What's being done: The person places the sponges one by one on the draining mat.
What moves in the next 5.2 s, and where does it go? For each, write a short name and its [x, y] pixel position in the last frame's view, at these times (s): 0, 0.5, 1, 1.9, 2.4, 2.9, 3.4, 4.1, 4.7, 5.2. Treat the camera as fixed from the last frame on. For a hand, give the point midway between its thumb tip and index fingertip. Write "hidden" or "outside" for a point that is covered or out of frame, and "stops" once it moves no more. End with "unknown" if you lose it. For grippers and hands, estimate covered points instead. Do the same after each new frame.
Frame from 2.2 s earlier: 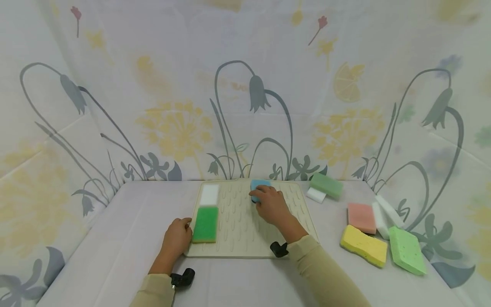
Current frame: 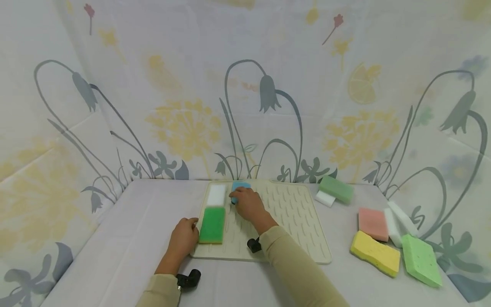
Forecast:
right hand: [235, 198] [235, 197] [235, 198] [252, 195] [267, 198] [280, 205] [295, 212] [321, 221] [337, 226] [350, 228]

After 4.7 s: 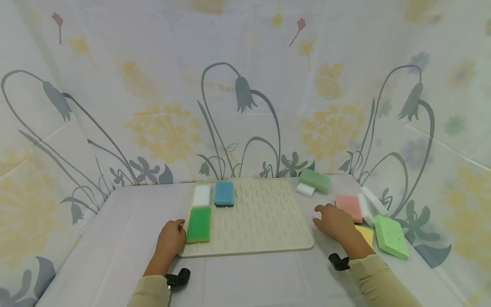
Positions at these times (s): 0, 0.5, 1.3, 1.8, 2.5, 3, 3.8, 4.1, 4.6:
yellow sponge: [362, 235] [362, 235] [365, 234] [347, 228] [342, 229] [334, 225] [303, 217] [292, 216] [276, 214]
right hand: [316, 214] [328, 215] [334, 225] [329, 238] [331, 238] [323, 235] [297, 227] [286, 227] [270, 227]

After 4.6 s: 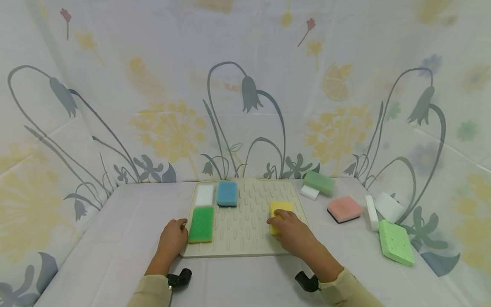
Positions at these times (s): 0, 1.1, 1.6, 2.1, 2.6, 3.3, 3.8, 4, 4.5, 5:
yellow sponge: [281, 217] [252, 216] [240, 217] [233, 218] [229, 218] stops
right hand: [274, 229] [244, 227] [233, 228] [225, 228] [222, 228] [222, 229] [224, 228] [229, 225] [245, 218] [264, 212]

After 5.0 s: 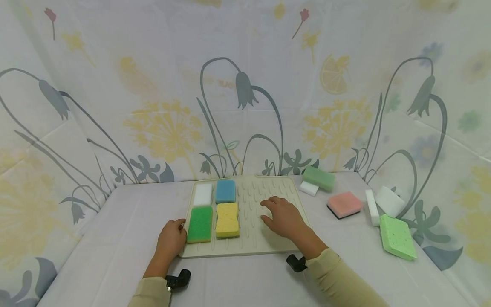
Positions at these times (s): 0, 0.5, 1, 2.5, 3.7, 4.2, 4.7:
pink sponge: [344, 205] [344, 205] [344, 205] [349, 202] [343, 201] [336, 201] [331, 199]
right hand: [263, 210] [280, 207] [295, 205] [324, 202] [327, 204] [323, 203] [320, 203]

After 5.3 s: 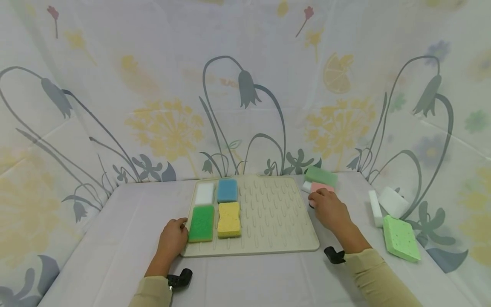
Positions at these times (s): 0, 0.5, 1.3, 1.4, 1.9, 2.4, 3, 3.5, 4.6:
pink sponge: [321, 194] [308, 191] [288, 188] [285, 188] [275, 186] [265, 185] [259, 184] [252, 185] [249, 188]
right hand: [313, 200] [302, 198] [282, 196] [280, 196] [270, 194] [261, 193] [254, 192] [247, 192] [243, 196]

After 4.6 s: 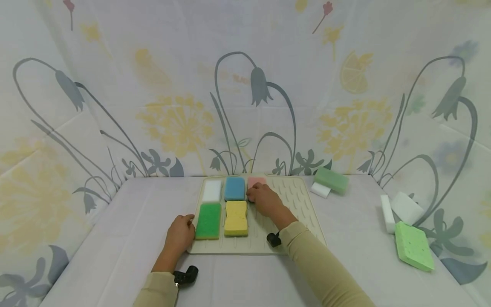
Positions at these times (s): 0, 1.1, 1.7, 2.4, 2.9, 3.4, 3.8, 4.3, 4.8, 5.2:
right hand: [251, 195] [262, 194] [280, 192] [305, 192] [318, 191] [333, 191] [342, 191] [357, 192] [367, 194] [374, 199]

